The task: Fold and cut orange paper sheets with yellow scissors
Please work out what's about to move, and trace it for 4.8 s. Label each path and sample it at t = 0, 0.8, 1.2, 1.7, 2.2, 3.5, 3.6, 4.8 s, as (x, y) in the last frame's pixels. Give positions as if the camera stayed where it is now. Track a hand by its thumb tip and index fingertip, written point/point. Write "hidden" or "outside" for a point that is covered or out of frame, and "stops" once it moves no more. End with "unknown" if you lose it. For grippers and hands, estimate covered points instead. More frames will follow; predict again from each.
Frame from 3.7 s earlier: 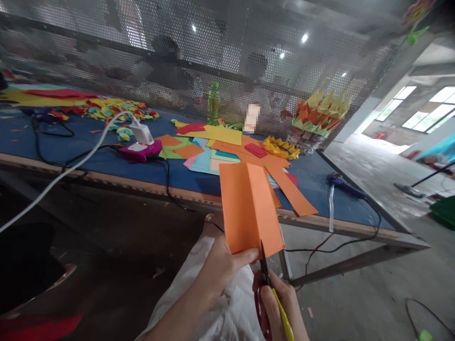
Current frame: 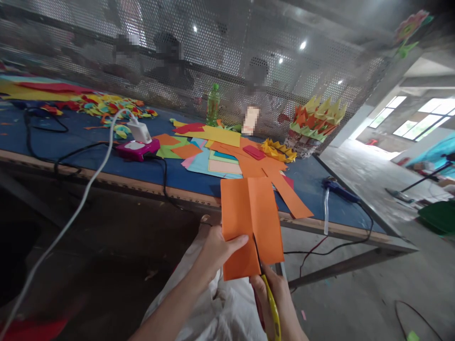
orange paper sheet: (250, 226) (249, 231) (248, 233) (248, 233) (249, 234) (249, 236) (249, 237) (247, 250)
left hand: (252, 236)/(248, 231) (252, 228)/(248, 224) (253, 230)/(248, 228) (253, 230)/(248, 228) (254, 233)/(250, 229) (256, 238)/(251, 231) (256, 240)/(252, 234) (250, 221)/(250, 218)

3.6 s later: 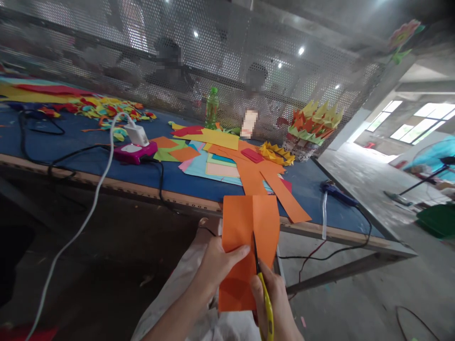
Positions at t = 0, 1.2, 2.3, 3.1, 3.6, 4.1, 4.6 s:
orange paper sheet: (246, 242) (243, 255) (242, 262) (239, 270) (239, 272) (239, 274) (235, 274)
left hand: (253, 245)/(249, 239) (247, 225)/(247, 223) (250, 230)/(246, 227) (253, 235)/(248, 228) (253, 237)/(248, 227) (254, 241)/(249, 230) (247, 231)/(247, 223)
right hand: (251, 273)/(247, 278) (252, 272)/(249, 280) (252, 274)/(249, 288) (250, 282)/(244, 279) (251, 278)/(243, 276) (250, 275)/(244, 279) (250, 280)/(248, 291)

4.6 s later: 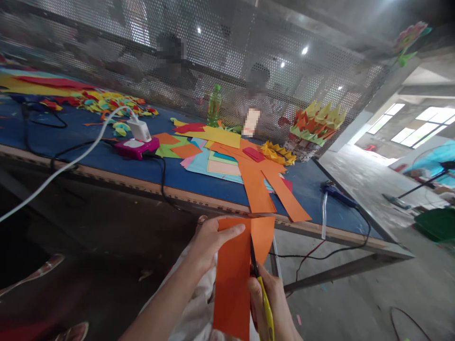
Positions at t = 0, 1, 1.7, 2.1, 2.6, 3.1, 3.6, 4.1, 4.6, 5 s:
yellow-handled scissors: (256, 275) (253, 272) (259, 218) (262, 156) (252, 152) stops
orange paper sheet: (235, 270) (232, 271) (236, 221) (239, 169) (234, 163) (235, 164) stops
left hand: (248, 229)/(248, 221) (247, 229)/(245, 227) (254, 179)/(247, 180) (248, 122)/(248, 128) (241, 128)/(242, 132) (246, 130)/(246, 135) stops
right hand: (250, 276)/(247, 287) (245, 274)/(245, 284) (249, 214)/(254, 230) (248, 148)/(254, 168) (240, 149)/(241, 160) stops

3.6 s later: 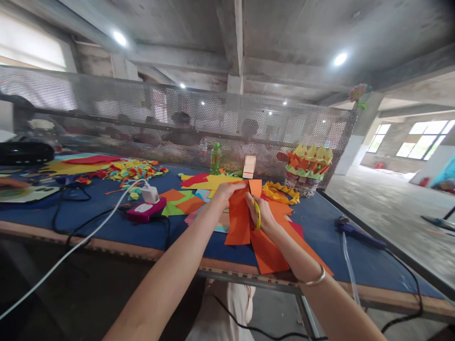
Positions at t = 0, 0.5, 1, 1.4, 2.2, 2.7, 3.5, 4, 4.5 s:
yellow-handled scissors: (254, 203) (254, 203) (254, 203) (253, 203) (256, 203) (270, 200) (295, 221) stops
orange paper strip: hidden hidden hidden hidden hidden (255, 211) (255, 211) (254, 210) (250, 202)
left hand: (243, 180)/(245, 183) (244, 181)/(245, 184) (243, 181)/(244, 184) (242, 181)/(244, 184) (243, 181)/(245, 185) (236, 182)/(236, 184) (235, 185)/(233, 186) stops
right hand: (243, 196)/(246, 207) (243, 197)/(247, 207) (243, 196)/(247, 207) (242, 196)/(247, 207) (244, 196)/(249, 207) (260, 194)/(264, 200) (258, 210)/(263, 208) (253, 216)/(256, 211) (253, 206)/(255, 204)

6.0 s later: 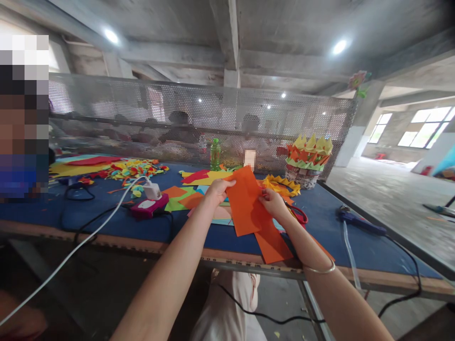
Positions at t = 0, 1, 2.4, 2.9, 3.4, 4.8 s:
orange paper sheet: (244, 204) (250, 184) (248, 192) stops
orange paper strip: (256, 198) (251, 185) (248, 193) stops
left hand: (235, 173)/(238, 176) (226, 169)/(226, 170) (228, 178)/(226, 179) (226, 178)/(224, 179) (226, 178)/(224, 179) (229, 181)/(226, 182)

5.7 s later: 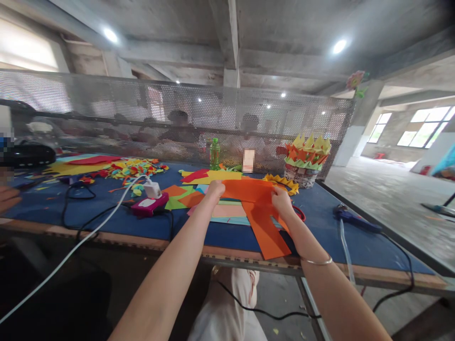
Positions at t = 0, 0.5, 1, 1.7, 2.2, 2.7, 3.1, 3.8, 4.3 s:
orange paper sheet: (246, 191) (249, 189) (247, 192) (266, 170) (255, 174) (255, 175) (254, 175) (254, 184) (252, 185)
orange paper strip: (247, 191) (249, 189) (247, 192) (266, 170) (255, 174) (255, 175) (254, 175) (254, 184) (252, 185)
orange paper strip: (265, 229) (265, 229) (265, 229) (265, 229) (266, 230) (266, 231) (267, 227) (254, 195) (253, 194)
right hand: (266, 190)/(267, 191) (266, 188)/(268, 187) (264, 190)/(265, 190) (283, 178)/(283, 179) (276, 179)/(275, 180) (276, 179)/(275, 181) (275, 179)/(274, 180) (270, 185)/(270, 187) (267, 187)/(268, 188)

